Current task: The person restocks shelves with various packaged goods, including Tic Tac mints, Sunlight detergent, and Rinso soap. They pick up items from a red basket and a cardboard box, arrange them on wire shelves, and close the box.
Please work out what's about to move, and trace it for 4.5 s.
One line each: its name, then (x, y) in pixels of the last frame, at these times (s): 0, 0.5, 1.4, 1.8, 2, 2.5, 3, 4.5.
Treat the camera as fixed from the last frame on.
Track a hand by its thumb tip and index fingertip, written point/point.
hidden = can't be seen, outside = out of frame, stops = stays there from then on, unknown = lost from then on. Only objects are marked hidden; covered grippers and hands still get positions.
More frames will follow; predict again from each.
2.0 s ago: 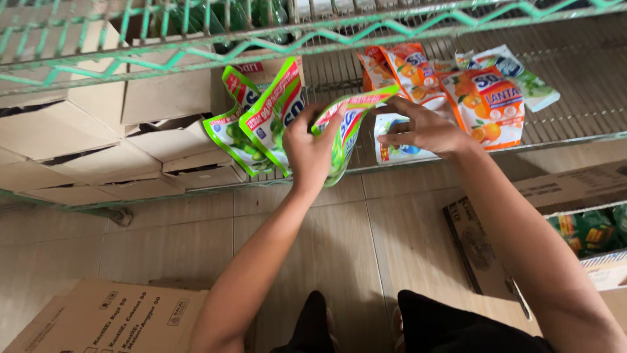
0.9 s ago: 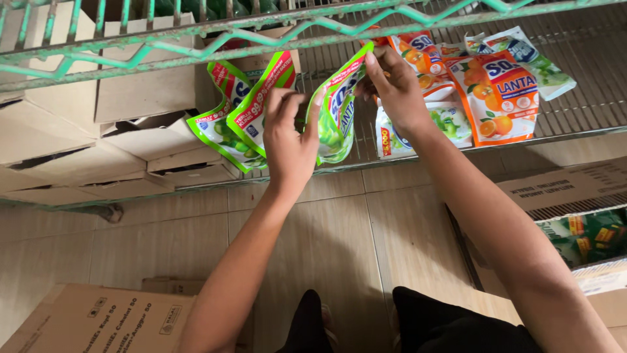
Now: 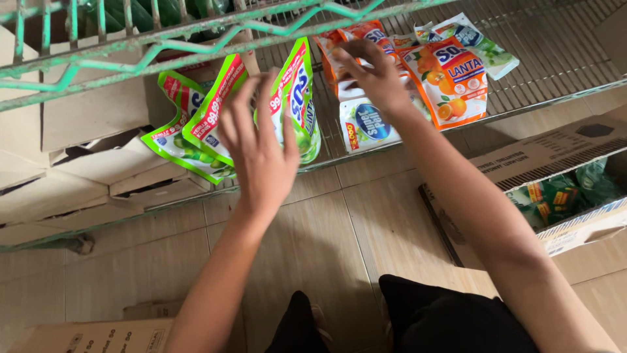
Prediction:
white and green Super Pell pouch: (377, 123) (378, 120) (540, 35) (528, 55) stops
orange SOS floor cleaner pouch: (333, 61) (333, 61) (333, 61) (333, 61) (338, 60) (366, 87) (359, 149) (345, 121)
left hand: (288, 113)/(279, 84) (368, 160)/(376, 139) (372, 155)/(374, 116) (363, 156)/(363, 122) (355, 159)/(357, 135) (352, 142)/(341, 121) (339, 124)/(347, 133) (318, 123)/(317, 117)
right hand: (343, 58)/(341, 53) (390, 111)/(393, 94) (559, 42)/(557, 42) (355, 92)/(359, 68) (330, 94)/(342, 76) (381, 87)/(390, 90) (356, 201)/(356, 193) (366, 68)/(357, 78)

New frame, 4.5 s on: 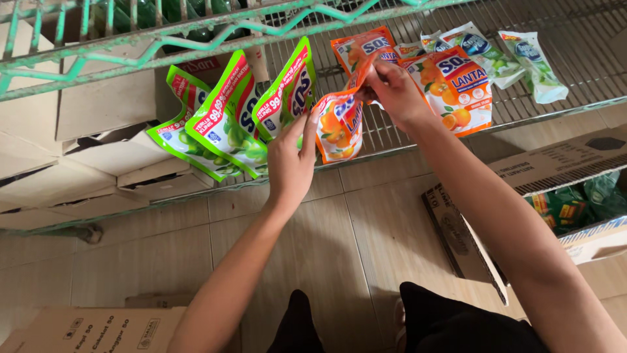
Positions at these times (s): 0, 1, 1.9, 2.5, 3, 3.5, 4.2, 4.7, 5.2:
orange SOS floor cleaner pouch: (342, 120) (346, 102) (348, 91) (344, 91) (353, 95) stops
orange SOS floor cleaner pouch: (367, 53) (367, 53) (379, 55) (376, 51) (383, 54) (412, 99) (422, 140) (410, 181) (393, 90)
left hand: (314, 121)/(314, 115) (329, 107)/(319, 119) (332, 87)/(324, 95) (339, 97)/(320, 64) (366, 113)/(372, 89) (405, 107)/(386, 101) (414, 138)/(415, 107) (410, 173)/(414, 149) (340, 102)/(345, 72)
right hand: (367, 70)/(358, 80) (364, 43)/(359, 47) (383, 96)/(380, 90) (371, 91)/(373, 58) (395, 86)/(403, 87) (415, 141)/(415, 142) (426, 139)/(435, 133) (424, 132)/(434, 147) (390, 105)/(398, 118)

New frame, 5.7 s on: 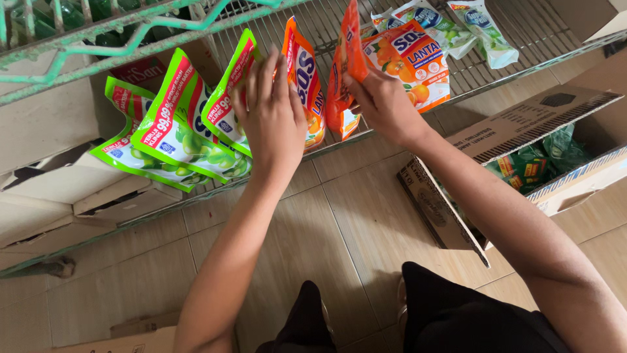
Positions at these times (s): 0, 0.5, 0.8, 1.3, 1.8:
orange SOS floor cleaner pouch: (304, 86) (296, 68) stops
orange SOS floor cleaner pouch: (347, 76) (345, 66) (350, 71) (352, 68) (366, 57)
left hand: (291, 87)/(283, 58) (350, 78)/(332, 70) (349, 77)/(342, 79) (347, 83)/(343, 87) (362, 80)/(349, 43)
right hand: (345, 84)/(358, 96) (345, 110)/(345, 80) (334, 133)/(371, 77) (334, 131)/(361, 79) (361, 108)/(384, 59)

